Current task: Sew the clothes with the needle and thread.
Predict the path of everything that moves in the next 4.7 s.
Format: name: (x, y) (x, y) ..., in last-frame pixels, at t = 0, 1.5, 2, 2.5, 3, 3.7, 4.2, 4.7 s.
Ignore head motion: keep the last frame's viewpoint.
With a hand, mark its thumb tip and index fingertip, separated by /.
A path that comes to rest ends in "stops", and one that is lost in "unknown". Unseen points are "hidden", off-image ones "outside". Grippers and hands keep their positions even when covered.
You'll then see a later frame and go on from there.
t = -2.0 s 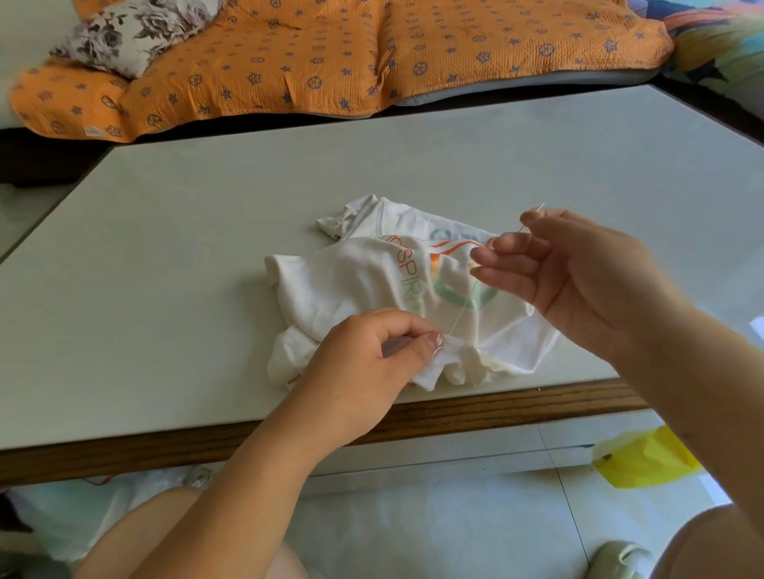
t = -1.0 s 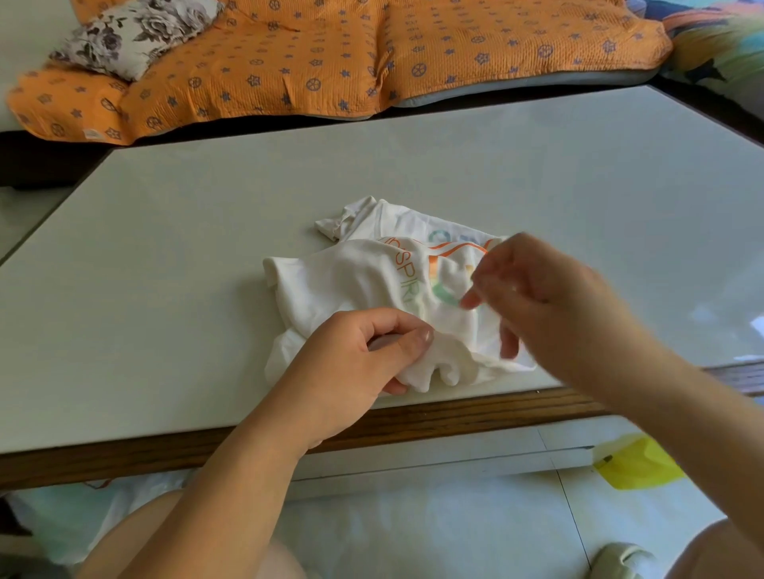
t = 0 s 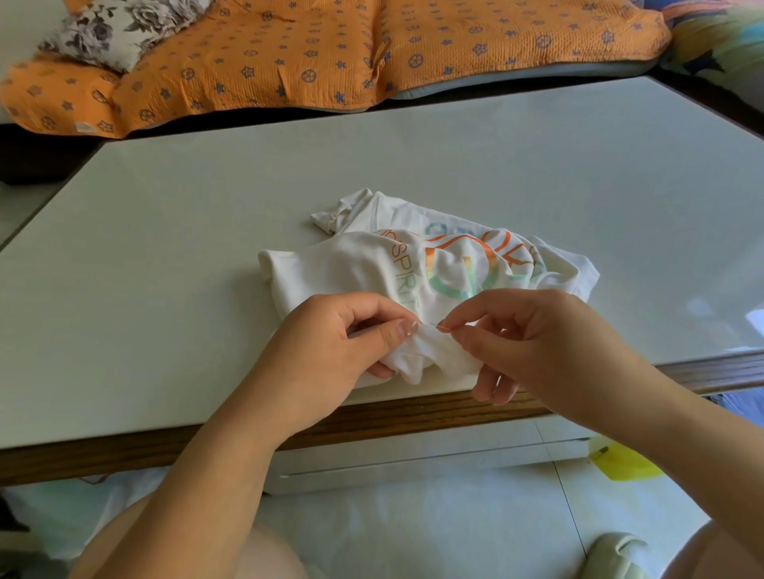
left hand: (411, 326)/(428, 327) (429, 333)/(436, 335) (416, 318)/(424, 325) (415, 314)/(423, 323) (413, 309)/(421, 320) (411, 306)/(419, 312) (410, 300)/(420, 305) (411, 306)/(418, 311)
right hand: (460, 329)/(443, 334) (439, 346)/(435, 356) (448, 341)/(428, 339) (452, 339)/(426, 337) (462, 344)/(426, 336) (464, 338)/(425, 331) (472, 339)/(434, 333) (469, 340)/(431, 338)

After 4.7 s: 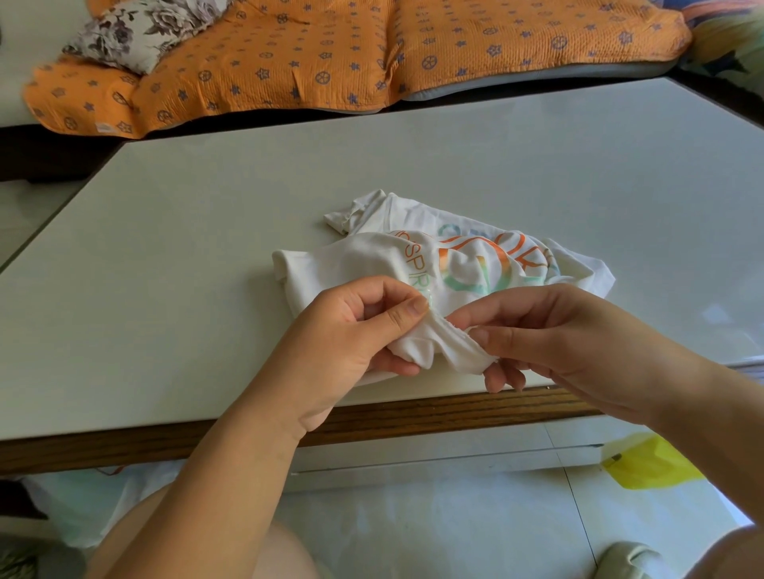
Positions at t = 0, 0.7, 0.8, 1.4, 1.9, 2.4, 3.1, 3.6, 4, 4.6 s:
sewing needle with white thread: (456, 328) (439, 316) (438, 313) (533, 222) (627, 144) (512, 236) (491, 297) (463, 312) (447, 328) (454, 330)
left hand: (425, 308)/(432, 312) (456, 334)/(457, 335) (457, 333)/(456, 333) (450, 335)/(456, 333) (447, 368)/(457, 370) (443, 340)/(447, 336) (431, 326)/(438, 325) (431, 319)/(439, 326) (430, 317)/(438, 320) (448, 333)/(458, 337)
right hand: (484, 342)/(446, 339) (462, 330)/(446, 321) (464, 328)/(437, 319) (515, 227)/(514, 241) (619, 153)/(619, 154) (518, 239)/(520, 250) (497, 303)/(494, 312) (477, 321)/(466, 330) (463, 334)/(453, 345) (464, 334)/(461, 346)

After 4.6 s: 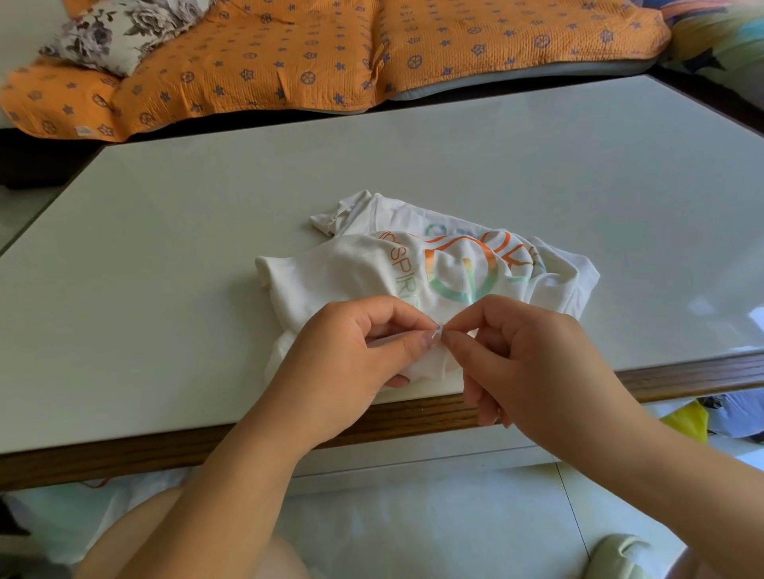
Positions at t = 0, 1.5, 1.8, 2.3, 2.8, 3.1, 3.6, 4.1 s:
white printed T-shirt: (414, 289) (426, 292) (409, 299) (401, 302) (402, 289) (410, 281) (415, 274) (411, 273)
sewing needle with white thread: (439, 331) (550, 183) (537, 186) (480, 236) (482, 238) (443, 260) (463, 293) (456, 290)
left hand: (434, 334)/(443, 338) (431, 325)/(446, 322) (436, 342)/(429, 335) (424, 297)/(433, 296) (398, 274)/(409, 273) (410, 280)/(421, 277) (440, 285)/(452, 290) (437, 287)/(447, 293)
right hand: (449, 334)/(447, 347) (535, 197)/(540, 198) (542, 192)/(539, 194) (475, 255)/(477, 265) (484, 241)/(480, 253) (452, 262)/(447, 271) (477, 292)/(465, 299) (480, 293)/(460, 296)

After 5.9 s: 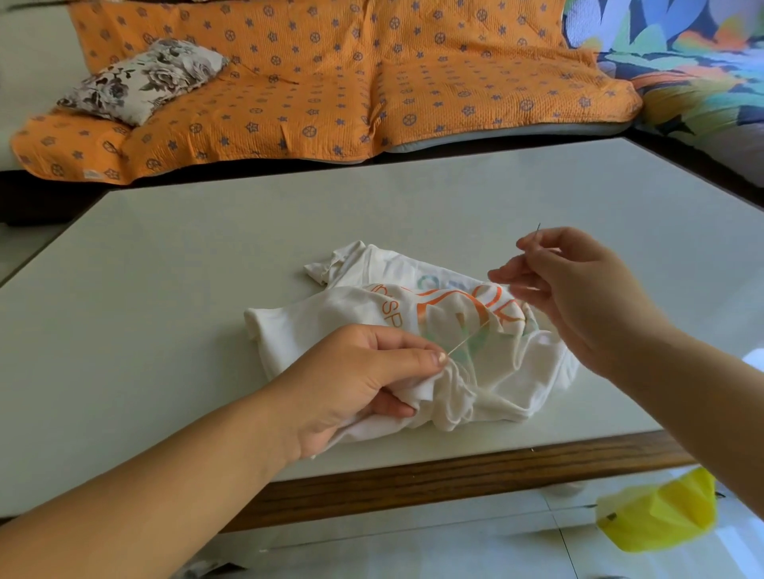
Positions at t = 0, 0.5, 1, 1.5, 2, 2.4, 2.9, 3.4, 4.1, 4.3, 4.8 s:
sewing needle with white thread: (536, 234) (541, 246) (464, 327) (459, 321) (437, 360) (433, 361) (434, 356) (429, 352) (519, 219) (529, 218) (495, 258)
left hand: (447, 365)/(455, 367) (437, 367)/(449, 370) (422, 361)/(428, 354) (416, 350)/(424, 351) (417, 353)/(427, 352) (415, 352)/(425, 351) (428, 359)/(438, 361) (439, 370)/(451, 365) (440, 383)/(455, 377) (435, 385)/(450, 384) (437, 380)/(449, 380)
right hand: (533, 246)/(520, 246) (549, 251)/(533, 256) (478, 327)/(468, 339) (477, 320)/(466, 331) (448, 368)/(437, 382) (447, 371)/(430, 376) (443, 356)/(444, 371) (441, 347)/(435, 351) (511, 230)/(508, 238) (526, 225)/(523, 233) (493, 265)/(488, 274)

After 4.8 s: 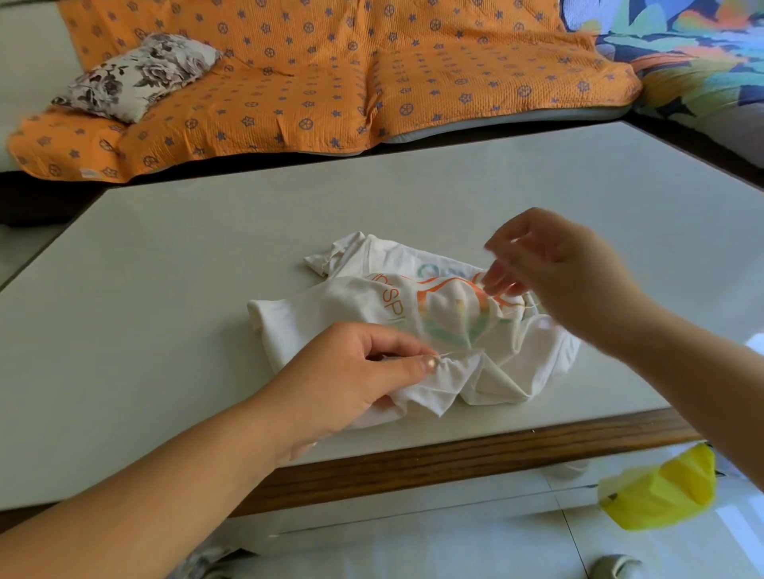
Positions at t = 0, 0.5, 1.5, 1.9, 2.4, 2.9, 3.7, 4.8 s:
sewing needle with white thread: (493, 242) (423, 349) (434, 347) (424, 348) (418, 330) (502, 230) (498, 229) (446, 322)
left hand: (438, 364)/(449, 363) (413, 355)/(425, 355) (418, 355)/(428, 356) (418, 358)/(422, 355) (435, 353)/(437, 352) (440, 366)/(447, 367) (430, 353)/(439, 355) (415, 337)/(421, 335)
right hand: (491, 250)/(487, 259) (441, 344)/(427, 357) (445, 350)/(427, 360) (434, 353)/(418, 366) (431, 337)/(425, 346) (490, 235)/(489, 239) (497, 251)/(491, 257) (456, 321)/(453, 332)

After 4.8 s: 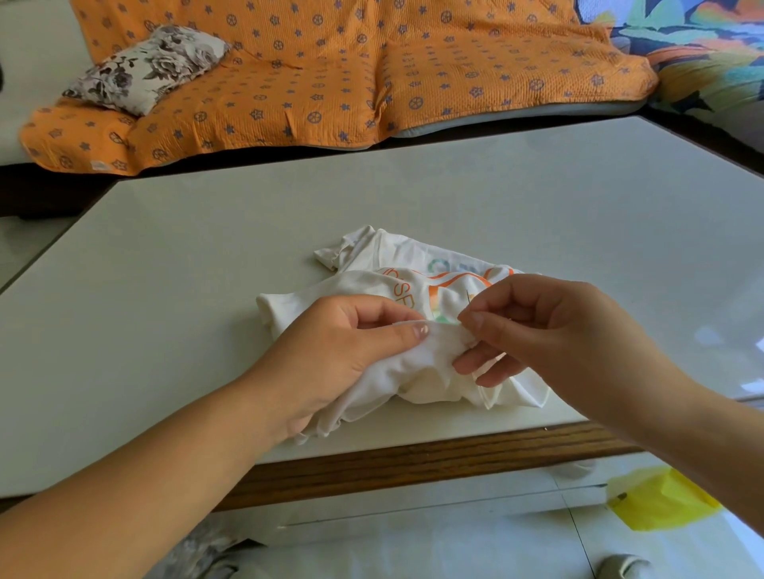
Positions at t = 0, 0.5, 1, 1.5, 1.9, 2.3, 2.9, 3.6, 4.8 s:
sewing needle with white thread: (460, 318) (445, 338) (438, 335) (442, 333) (442, 322) (456, 296) (496, 241) (564, 168) (447, 352)
left hand: (429, 332)/(434, 330) (422, 330)/(429, 326) (420, 332)/(428, 328) (437, 340)/(441, 340) (437, 332)/(454, 322) (447, 334)/(459, 327) (456, 340)/(467, 330) (444, 355)/(456, 349) (431, 340)/(440, 344)
right hand: (470, 316)/(468, 327) (467, 343)/(449, 353) (459, 343)/(439, 349) (454, 338)/(450, 351) (451, 323)/(450, 325) (464, 297)/(452, 308) (494, 245)/(482, 260) (556, 178)/(556, 180) (465, 356)/(448, 364)

